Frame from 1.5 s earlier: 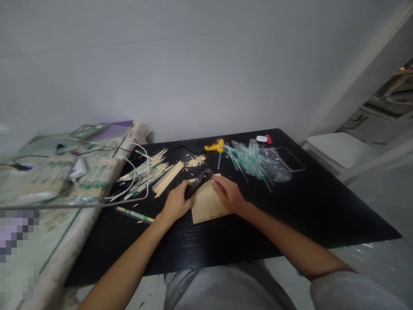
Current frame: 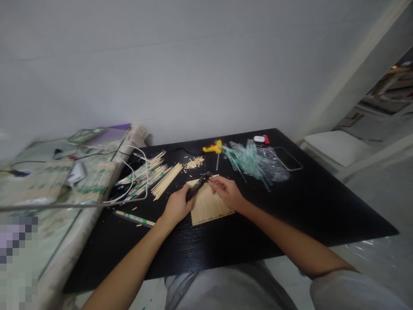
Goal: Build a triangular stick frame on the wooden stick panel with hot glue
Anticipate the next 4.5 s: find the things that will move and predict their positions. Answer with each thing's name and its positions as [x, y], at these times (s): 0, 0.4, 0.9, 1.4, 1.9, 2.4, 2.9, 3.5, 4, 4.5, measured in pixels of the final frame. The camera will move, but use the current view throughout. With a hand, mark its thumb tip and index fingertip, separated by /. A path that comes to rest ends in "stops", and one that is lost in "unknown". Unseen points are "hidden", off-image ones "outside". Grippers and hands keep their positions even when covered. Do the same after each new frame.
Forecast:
dark metal cutting pliers: [197, 187] [196, 189] [195, 190] [195, 190] [196, 190] [192, 186] [196, 188] [196, 189] [190, 186] [188, 186]
thin wooden stick: [218, 188] [221, 193] [221, 196] [224, 200] [225, 202] [226, 202] [226, 203] [227, 205] [224, 201] [209, 195]
left hand: [193, 195]/[191, 195] [192, 196]/[192, 192] [197, 194]/[190, 198] [198, 193]/[189, 202] [199, 195]/[191, 203] [194, 190]/[185, 196] [195, 194]/[187, 191] [194, 195]/[188, 195] stops
right hand: [211, 183]/[208, 184] [209, 186]/[210, 192] [209, 186]/[205, 191] [208, 186]/[203, 189] [206, 187]/[206, 190] [206, 184]/[203, 186] [208, 184]/[211, 189] [207, 185]/[211, 192] [207, 185]/[203, 185] [212, 178]/[217, 177]

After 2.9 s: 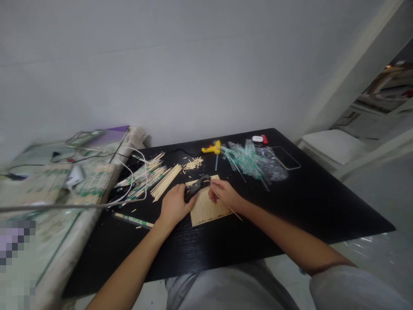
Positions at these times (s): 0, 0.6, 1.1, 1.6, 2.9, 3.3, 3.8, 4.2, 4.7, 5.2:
dark metal cutting pliers: [195, 189] [196, 189] [189, 186] [187, 187] [183, 179] [183, 182] [171, 179] [171, 180] [170, 176] [186, 185]
thin wooden stick: [225, 203] [227, 205] [223, 201] [208, 195] [211, 181] [212, 181] [211, 187] [210, 188] [210, 189] [207, 194]
thin wooden stick: hidden hidden hidden hidden hidden hidden hidden [176, 179] [182, 188] [196, 200]
left hand: [195, 194]/[187, 192] [194, 196]/[187, 196] [193, 190]/[186, 199] [192, 190]/[185, 198] [193, 190]/[188, 191] [185, 188]/[184, 189] [169, 187]/[166, 186] [169, 187]/[167, 186] [184, 185]/[180, 185] [199, 199]/[194, 195]
right hand: [207, 184]/[210, 190] [207, 185]/[210, 192] [207, 185]/[202, 185] [211, 178]/[216, 178] [211, 177]/[212, 179] [209, 178]/[212, 180] [206, 186]/[207, 186] stops

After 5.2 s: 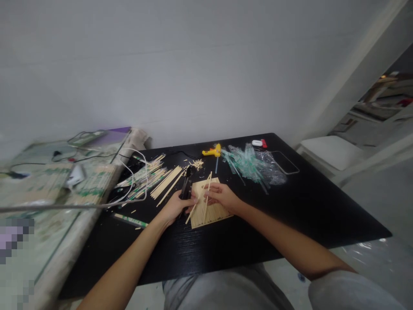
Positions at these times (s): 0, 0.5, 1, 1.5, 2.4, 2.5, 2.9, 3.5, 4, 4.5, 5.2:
dark metal cutting pliers: [187, 187] [187, 189] [187, 189] [181, 186] [195, 191] [193, 190] [169, 177] [155, 178] [157, 179] [157, 183] [156, 182]
thin wooden stick: [207, 196] [206, 199] [205, 194] [203, 184] [221, 169] [220, 169] [186, 184] [180, 193] [180, 194] [179, 196] [179, 198]
thin wooden stick: [196, 202] [196, 202] [187, 207] [198, 184] [224, 169] [222, 169] [188, 184] [181, 193] [181, 194] [181, 196] [181, 198]
left hand: [199, 201]/[194, 197] [199, 201]/[194, 198] [194, 204]/[194, 203] [189, 196]/[194, 194] [199, 203]/[191, 199] [196, 199]/[190, 199] [181, 184]/[177, 187] [175, 184]/[172, 183] [177, 185]/[173, 183] [178, 189]/[174, 188] [175, 187]/[173, 187]
right hand: [204, 193]/[204, 189] [203, 196]/[204, 186] [203, 201]/[199, 198] [203, 196]/[201, 196] [218, 177]/[218, 174] [216, 178]/[217, 177] [184, 196]/[186, 194] [180, 203]/[179, 203] [180, 205]/[179, 206] stops

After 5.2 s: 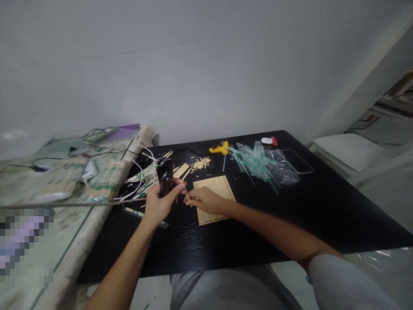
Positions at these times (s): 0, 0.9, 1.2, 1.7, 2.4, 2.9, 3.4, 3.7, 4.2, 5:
dark metal cutting pliers: [165, 178] [164, 178] [165, 178] [169, 180] [164, 178] [163, 180] [166, 180] [167, 180] [168, 182] [169, 189]
left hand: [183, 184]/[181, 184] [183, 184]/[180, 183] [184, 184]/[181, 183] [185, 184]/[181, 183] [183, 185]/[180, 185] [182, 186]/[179, 186] [184, 185]/[181, 187] [185, 186]/[182, 188] [184, 187]/[183, 190] [166, 197]/[164, 182]
right hand: [186, 203]/[187, 205] [184, 200]/[186, 205] [184, 200]/[187, 205] [185, 199]/[186, 204] [186, 206]/[185, 207] [182, 203]/[184, 201] [185, 202]/[190, 206] [186, 201]/[190, 206] [183, 198]/[185, 201] [183, 195]/[184, 200]

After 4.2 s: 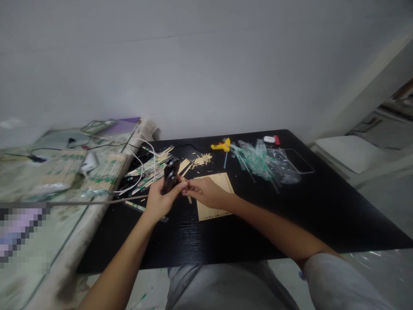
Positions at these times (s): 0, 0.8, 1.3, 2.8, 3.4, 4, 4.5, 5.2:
dark metal cutting pliers: [170, 177] [170, 184] [172, 185] [180, 174] [193, 184] [199, 182] stops
thin wooden stick: [188, 196] [190, 196] [190, 197] [230, 168] [238, 177] [247, 187] stops
thin wooden stick: [190, 196] [191, 197] [191, 197] [211, 183] [224, 195] [223, 193] [219, 188] [222, 186]
left hand: [185, 182]/[184, 186] [167, 192]/[165, 176] [164, 195]/[162, 184] [185, 176]/[182, 179] [199, 185]/[196, 189] [196, 188]/[199, 181] [191, 186]/[198, 172] [191, 187]/[200, 171]
right hand: [184, 194]/[185, 197] [184, 190]/[184, 195] [183, 191]/[182, 194] [226, 169]/[224, 171] [216, 179]/[214, 180] [209, 184]/[212, 185] [210, 182]/[214, 187] [211, 181]/[214, 189]

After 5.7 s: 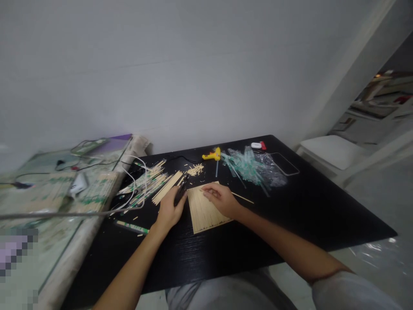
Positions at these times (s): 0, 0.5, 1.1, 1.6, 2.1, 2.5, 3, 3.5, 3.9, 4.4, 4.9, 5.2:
dark metal cutting pliers: [180, 191] [190, 200] [182, 193] [181, 190] [166, 194] [181, 199] [184, 202] [184, 202] [185, 205] [185, 205] [185, 204] [182, 202]
thin wooden stick: [212, 195] [215, 191] [215, 187] [215, 187] [215, 188] [214, 190] [213, 195] [222, 209] [221, 214] [220, 213] [216, 210] [212, 206]
left hand: [186, 193]/[185, 192] [190, 200]/[198, 199] [191, 194]/[190, 195] [182, 188]/[188, 191] [185, 190]/[184, 201] [194, 196]/[194, 206] [201, 204]/[194, 213] [197, 202]/[191, 212] [198, 205]/[191, 217] [199, 205]/[192, 216] [198, 204]/[191, 216] [195, 201]/[188, 213]
right hand: [203, 193]/[200, 191] [209, 187]/[205, 187] [210, 186]/[208, 185] [210, 185]/[206, 185] [210, 187]/[207, 186] [209, 189]/[206, 187] [208, 192]/[198, 187] [205, 197]/[202, 190] [204, 201]/[200, 192] [203, 201]/[199, 193] [200, 196]/[200, 199] [202, 199]/[203, 204]

